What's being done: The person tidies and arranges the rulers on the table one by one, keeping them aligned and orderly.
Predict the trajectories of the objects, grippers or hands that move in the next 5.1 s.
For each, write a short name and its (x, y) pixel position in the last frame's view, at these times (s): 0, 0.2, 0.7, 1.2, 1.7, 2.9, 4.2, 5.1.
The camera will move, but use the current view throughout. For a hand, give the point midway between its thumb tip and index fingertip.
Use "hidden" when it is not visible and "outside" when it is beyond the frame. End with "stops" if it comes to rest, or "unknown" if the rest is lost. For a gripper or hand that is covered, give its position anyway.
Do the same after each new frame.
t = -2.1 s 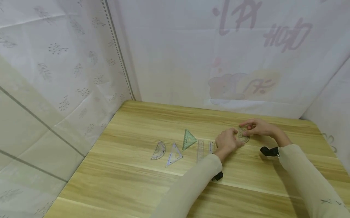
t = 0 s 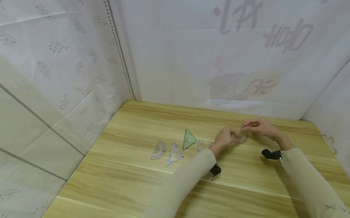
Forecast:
clear plastic protractor: (243, 134) (244, 135) (244, 134) (241, 134) (239, 133) (218, 135) (197, 134) (195, 135)
left hand: (238, 141) (238, 141) (238, 141) (235, 141) (232, 140) (211, 141) (189, 142) (186, 144)
right hand: (240, 129) (241, 129) (242, 128) (240, 128) (237, 128) (217, 129) (195, 128) (192, 129)

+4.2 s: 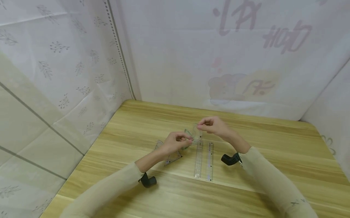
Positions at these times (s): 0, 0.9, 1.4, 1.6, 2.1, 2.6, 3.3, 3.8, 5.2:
clear plastic protractor: (196, 134) (193, 135) (187, 135) (185, 136) (180, 136) (177, 136) (168, 136) (164, 133) (163, 129)
left hand: (188, 142) (185, 144) (179, 144) (177, 144) (172, 145) (168, 145) (160, 145) (156, 141) (153, 136)
right hand: (194, 128) (191, 129) (184, 129) (182, 130) (176, 130) (173, 130) (165, 130) (161, 127) (158, 123)

